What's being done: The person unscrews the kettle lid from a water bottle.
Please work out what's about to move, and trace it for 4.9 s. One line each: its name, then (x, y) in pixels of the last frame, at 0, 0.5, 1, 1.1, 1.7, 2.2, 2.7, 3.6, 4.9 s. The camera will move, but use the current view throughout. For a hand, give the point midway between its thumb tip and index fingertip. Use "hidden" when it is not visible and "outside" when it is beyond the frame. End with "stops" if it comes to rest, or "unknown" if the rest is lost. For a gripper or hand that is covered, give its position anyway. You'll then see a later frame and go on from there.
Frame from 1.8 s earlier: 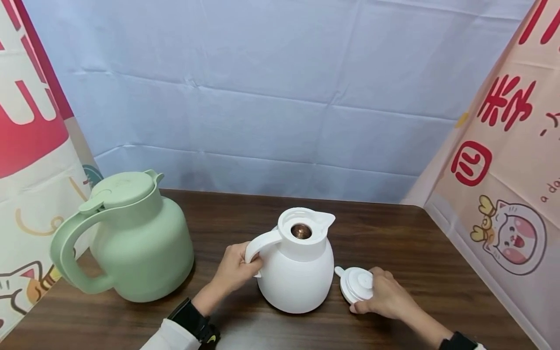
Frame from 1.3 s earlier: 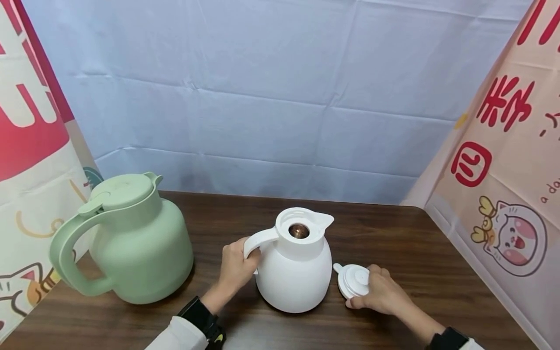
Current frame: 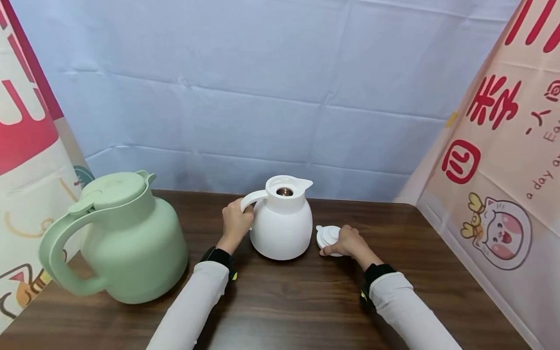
white thermos kettle: (281, 219) (283, 207) (284, 202) stops
white kettle lid: (330, 238) (326, 226) (325, 223) (326, 223) (326, 223) (329, 224) stops
left hand: (255, 210) (258, 201) (262, 197) (261, 197) (264, 199) (268, 194) (265, 196) (264, 220) (237, 245)
right hand: (340, 243) (337, 229) (336, 226) (335, 226) (336, 226) (339, 218) (331, 220) (320, 235) (285, 256)

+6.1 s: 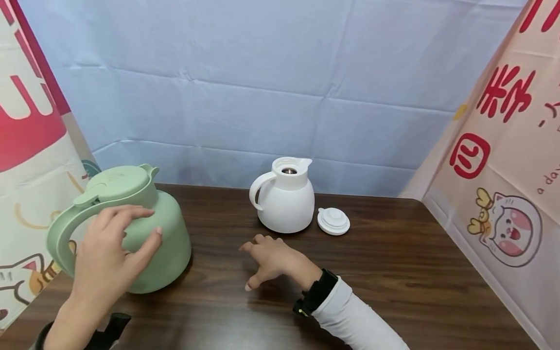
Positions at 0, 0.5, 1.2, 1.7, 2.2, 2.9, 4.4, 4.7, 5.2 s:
green thermos kettle: (135, 231) (135, 231) (135, 233) (136, 233) (163, 230) (207, 229) (277, 238) (287, 239) (288, 239)
green kettle lid: (117, 182) (117, 182) (117, 182) (117, 182) (150, 179) (201, 179) (280, 187) (291, 189) (293, 188)
left hand: (164, 223) (96, 207) (86, 221) (88, 224) (118, 219) (167, 213) (242, 216) (255, 216) (257, 220)
right hand: (250, 268) (239, 269) (234, 272) (239, 273) (255, 271) (282, 267) (326, 267) (330, 267) (335, 267)

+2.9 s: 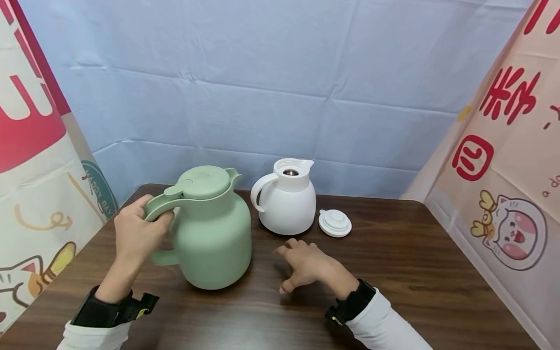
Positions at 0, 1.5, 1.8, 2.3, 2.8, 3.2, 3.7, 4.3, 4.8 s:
green thermos kettle: (208, 231) (279, 240) (289, 242) stops
green kettle lid: (203, 181) (282, 189) (294, 191) (296, 190) (296, 190) (296, 190) (296, 190) (293, 190) (290, 189)
left hand: (169, 214) (244, 218) (257, 218) (259, 222) (261, 224) (259, 233) stops
right hand: (283, 269) (328, 270) (332, 270) (338, 270) (341, 251) (343, 226) (335, 194) (296, 194) (288, 194)

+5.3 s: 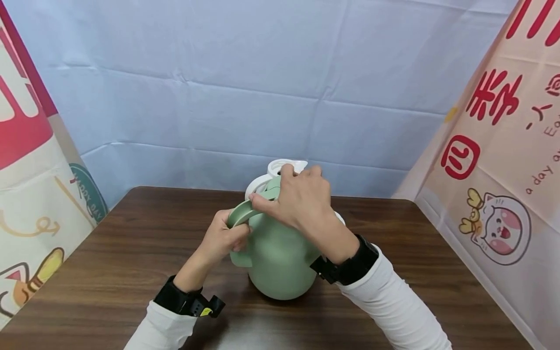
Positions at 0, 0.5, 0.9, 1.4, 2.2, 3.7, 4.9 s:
right hand: (279, 192) (279, 194) (272, 194) (278, 190) (275, 197) (285, 212) (323, 211)

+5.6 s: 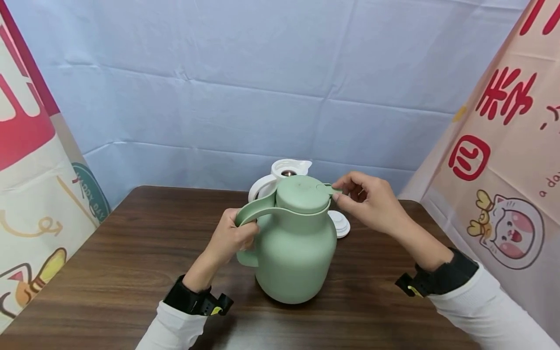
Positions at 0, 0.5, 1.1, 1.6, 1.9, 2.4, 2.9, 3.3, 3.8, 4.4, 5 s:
right hand: (342, 194) (336, 184) (322, 176) (305, 172) (295, 171) (283, 174) (270, 198) (280, 212) (310, 217) (340, 204) (335, 194)

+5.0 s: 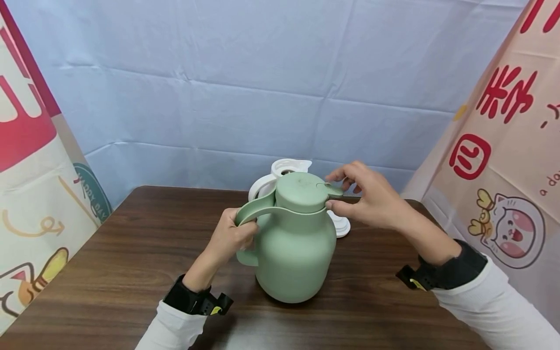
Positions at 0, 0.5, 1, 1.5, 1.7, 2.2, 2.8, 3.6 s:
green kettle lid: (303, 190) (302, 190) (300, 189) (299, 191) (299, 191) (300, 186) (305, 178) (344, 169)
right hand: (334, 194) (322, 193) (296, 192) (290, 198) (290, 198) (291, 190) (297, 180) (335, 167)

